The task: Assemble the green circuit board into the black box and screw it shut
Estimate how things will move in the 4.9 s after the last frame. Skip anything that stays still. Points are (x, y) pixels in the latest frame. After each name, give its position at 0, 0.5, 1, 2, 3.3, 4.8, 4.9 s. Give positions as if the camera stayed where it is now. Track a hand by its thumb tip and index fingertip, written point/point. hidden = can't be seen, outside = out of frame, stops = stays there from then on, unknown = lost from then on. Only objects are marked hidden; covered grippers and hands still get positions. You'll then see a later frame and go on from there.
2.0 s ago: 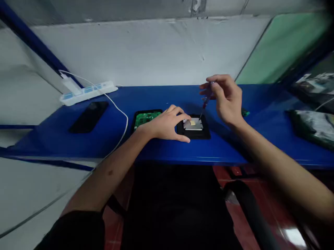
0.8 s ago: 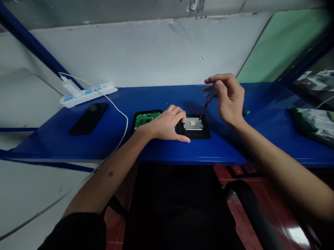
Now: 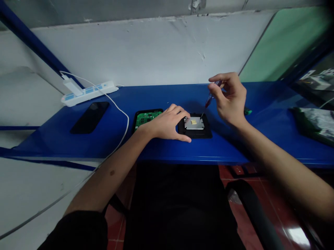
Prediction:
left hand: (191, 142)/(190, 120) (190, 142)/(191, 120) (182, 110)/(185, 106) (172, 110)/(179, 107) (190, 131)/(188, 118) (190, 138)/(190, 121) (190, 138)/(189, 121)
right hand: (210, 86)/(210, 81) (211, 86)/(210, 82) (214, 84)/(209, 81) (218, 83)/(211, 77) (213, 85)/(211, 76) (213, 86)/(210, 78) (216, 84)/(211, 76)

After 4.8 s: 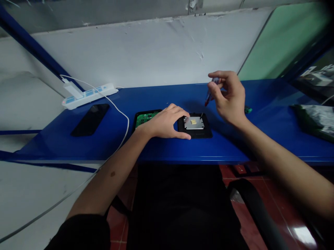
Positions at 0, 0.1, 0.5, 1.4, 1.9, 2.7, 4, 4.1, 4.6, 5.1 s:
clear-handled screwdriver with red collar: (208, 98) (209, 98) (204, 94) (198, 96) (209, 102) stops
left hand: (190, 138)/(190, 121) (190, 138)/(189, 121) (189, 127)/(187, 113) (176, 109)/(176, 110) (178, 108)/(177, 107) (192, 142)/(194, 117) stops
right hand: (211, 85)/(209, 77) (215, 84)/(210, 76) (215, 82)/(214, 75) (209, 86)/(210, 81) (212, 86)/(208, 83) (209, 89)/(210, 88) (217, 80)/(206, 87) (222, 79)/(210, 87) (218, 79)/(207, 87) (217, 79)/(209, 87)

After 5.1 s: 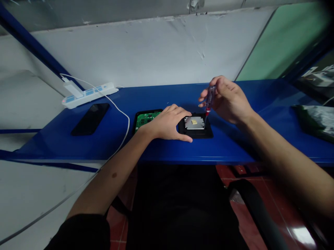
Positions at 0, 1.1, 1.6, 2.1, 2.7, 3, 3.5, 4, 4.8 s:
clear-handled screwdriver with red collar: (209, 104) (210, 105) (209, 106) (210, 104) (209, 104) (207, 104) (207, 103) (209, 100) (196, 97)
left hand: (192, 142)/(193, 117) (192, 142)/(192, 118) (192, 142)/(192, 118) (192, 142)/(192, 118) (192, 142)/(193, 118) (192, 142)/(193, 118) (192, 142)/(192, 117) (191, 134)/(191, 114) (179, 113)/(177, 110)
right hand: (218, 79)/(210, 87) (222, 76)/(213, 86) (219, 78)/(210, 86) (221, 76)/(211, 85) (217, 85)/(210, 85) (215, 83)/(206, 83) (214, 82)/(207, 83) (215, 81)/(215, 78) (206, 89)/(212, 85)

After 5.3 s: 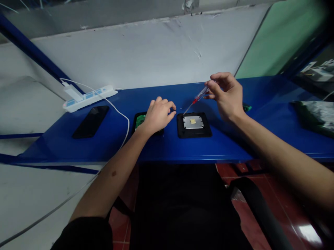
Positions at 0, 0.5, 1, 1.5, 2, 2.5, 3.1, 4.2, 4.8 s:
clear-handled screwdriver with red collar: (199, 97) (196, 101) (195, 102) (195, 102) (194, 103) (193, 102) (186, 103) stops
left hand: (174, 112)/(174, 112) (190, 135)/(188, 116) (189, 141)/(187, 119) (189, 140)/(188, 119) (189, 140)/(188, 120) (189, 140)/(187, 119) (191, 139)/(188, 117) stops
right hand: (207, 83)/(211, 79) (201, 87)/(204, 84) (200, 89)/(203, 86) (198, 90)/(203, 86) (199, 90)/(203, 86) (198, 91)/(197, 84) (186, 89)/(184, 86) (190, 89)/(185, 87) (194, 85)/(187, 84)

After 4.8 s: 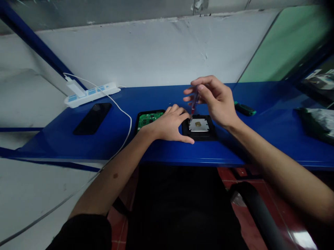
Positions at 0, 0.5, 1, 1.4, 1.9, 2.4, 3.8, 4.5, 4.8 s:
left hand: (195, 143)/(191, 121) (194, 143)/(192, 120) (194, 144)/(191, 120) (194, 144)/(191, 121) (194, 144)/(191, 120) (194, 144)/(191, 120) (194, 144)/(192, 120) (186, 127)/(189, 118) (181, 126)/(188, 119)
right hand: (202, 87)/(194, 85) (200, 90)/(191, 86) (203, 88)/(192, 85) (197, 93)/(196, 92) (196, 92)/(195, 86) (195, 93)/(195, 92) (196, 93)/(193, 86) (207, 85)/(203, 77) (202, 89)/(199, 80)

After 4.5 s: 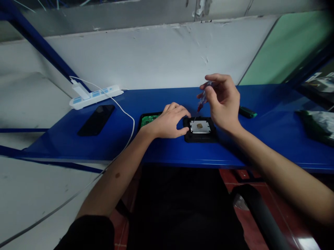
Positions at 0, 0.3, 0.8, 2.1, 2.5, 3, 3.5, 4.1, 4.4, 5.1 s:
clear-handled screwdriver with red collar: (202, 102) (199, 103) (199, 104) (197, 100) (199, 98) (218, 94) (215, 114) hidden hidden hidden
silver metal plate with yellow pad: (200, 127) (200, 127) (200, 127) (200, 127) (200, 127) (200, 127) (200, 127) (199, 126) (200, 118) (200, 111)
left hand: (188, 129)/(191, 120) (184, 128)/(191, 120) (184, 127)/(190, 121) (180, 117)/(184, 113) (185, 115)/(182, 115) (186, 114)/(184, 116) (186, 106)/(187, 107) (178, 119)/(190, 120) (179, 116)/(191, 114) (195, 119)/(195, 105)
right hand: (209, 88)/(205, 80) (204, 91)/(202, 82) (203, 93)/(200, 84) (207, 90)/(204, 81) (211, 86)/(209, 78) (208, 93)/(209, 89) (205, 105)/(206, 101) (203, 134)/(200, 122) (203, 127)/(201, 113) (202, 120)/(201, 105)

